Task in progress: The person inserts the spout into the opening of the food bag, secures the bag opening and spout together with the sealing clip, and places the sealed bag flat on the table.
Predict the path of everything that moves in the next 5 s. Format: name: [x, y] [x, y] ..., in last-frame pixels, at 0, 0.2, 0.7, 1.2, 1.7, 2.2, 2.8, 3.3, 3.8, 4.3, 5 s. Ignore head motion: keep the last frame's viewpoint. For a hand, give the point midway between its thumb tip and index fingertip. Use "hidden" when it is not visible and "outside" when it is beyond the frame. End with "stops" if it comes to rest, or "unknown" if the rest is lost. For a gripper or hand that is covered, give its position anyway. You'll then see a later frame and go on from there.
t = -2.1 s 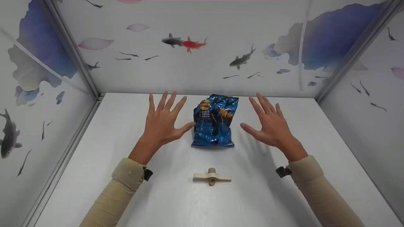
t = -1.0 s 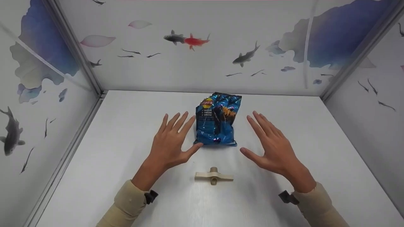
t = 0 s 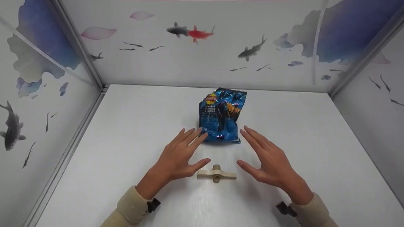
beige capped spout: [217, 169] [217, 169] [217, 169] [217, 169] [217, 169] [216, 167] [219, 155] [221, 156] [217, 155] [218, 155] [214, 152]
beige hinged sealing clip: [217, 174] [217, 174] [217, 174] [217, 174] [217, 174] [217, 172] [219, 161] [220, 161] [223, 159] [224, 160] [220, 157]
left hand: [211, 148] [213, 149] [215, 154] [213, 165] [211, 172] [212, 172] [213, 161] [219, 158] [224, 158] [224, 159] [221, 156]
right hand: [241, 148] [241, 149] [237, 158] [236, 167] [236, 174] [237, 174] [237, 162] [237, 159] stops

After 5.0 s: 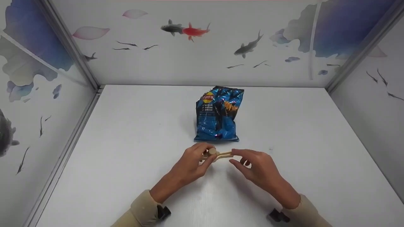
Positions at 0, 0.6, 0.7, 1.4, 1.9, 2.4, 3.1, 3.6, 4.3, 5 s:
beige capped spout: [212, 151] [210, 150] [210, 150] [213, 153] [211, 151] [210, 150] [211, 150] [210, 149] [205, 141] [200, 119]
beige hinged sealing clip: [219, 156] [213, 165] [213, 165] [215, 165] [213, 169] [212, 173] stops
left hand: [220, 155] [217, 153] [217, 153] [219, 153] [217, 152] [217, 151] [217, 151] [216, 150] [211, 140] [204, 117]
right hand: [233, 158] [228, 172] [228, 172] [230, 169] [230, 172] [229, 176] [227, 179] [229, 171] [235, 153] [237, 117]

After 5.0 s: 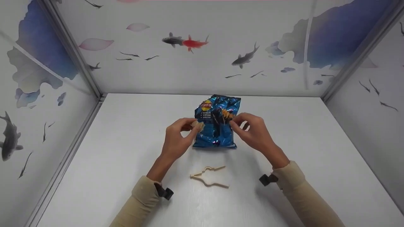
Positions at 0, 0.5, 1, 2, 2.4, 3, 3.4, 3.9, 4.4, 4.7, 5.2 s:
blue chip bag: [216, 122] [216, 122] [214, 123] [213, 126] [213, 126] [213, 128] [212, 128] stops
beige capped spout: [198, 126] [195, 110] [194, 100] [201, 103] [202, 103] [202, 105] [201, 107] stops
left hand: [202, 124] [198, 107] [196, 98] [203, 100] [204, 101] [204, 103] [206, 105] [207, 106] [208, 106] [208, 107] [199, 110]
right hand: [234, 124] [228, 107] [225, 98] [222, 100] [223, 102] [223, 106] [223, 105] [215, 108] [214, 110] stops

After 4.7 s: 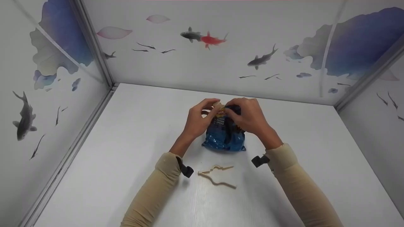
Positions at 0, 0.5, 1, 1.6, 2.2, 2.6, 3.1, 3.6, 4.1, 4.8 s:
beige hinged sealing clip: [215, 179] [215, 179] [215, 179] [216, 180] [211, 176] [204, 163] [197, 148] [195, 137] [198, 132] [206, 126]
left hand: [222, 105] [214, 108] [213, 149] [208, 174] [201, 168] [193, 161] [186, 151] [186, 143] [189, 136] [195, 128]

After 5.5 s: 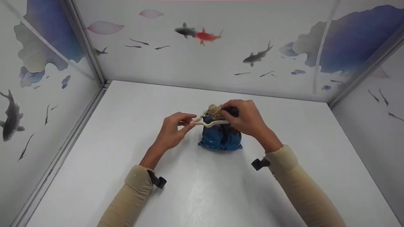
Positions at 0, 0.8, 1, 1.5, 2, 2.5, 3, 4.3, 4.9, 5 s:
beige hinged sealing clip: [208, 123] [211, 119] [211, 119] [213, 118] [215, 118] [217, 117] stops
left hand: [199, 122] [203, 119] [203, 119] [204, 119] [207, 116] [216, 109] [216, 111] [219, 113] stops
right hand: [224, 112] [223, 112] [224, 111] [225, 109] [227, 109] [228, 112] [229, 116] [233, 113] [234, 110] [234, 108]

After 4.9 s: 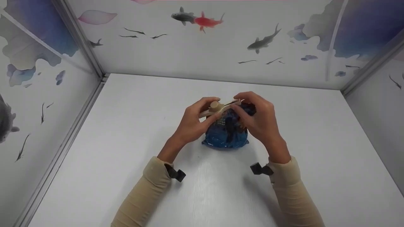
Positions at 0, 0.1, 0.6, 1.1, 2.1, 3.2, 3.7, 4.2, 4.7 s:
left hand: [223, 109] [223, 109] [224, 110] [225, 111] [225, 112] [215, 115] stops
right hand: [236, 104] [237, 102] [237, 103] [238, 105] [238, 106] [239, 103] [244, 102] [253, 107] [253, 116]

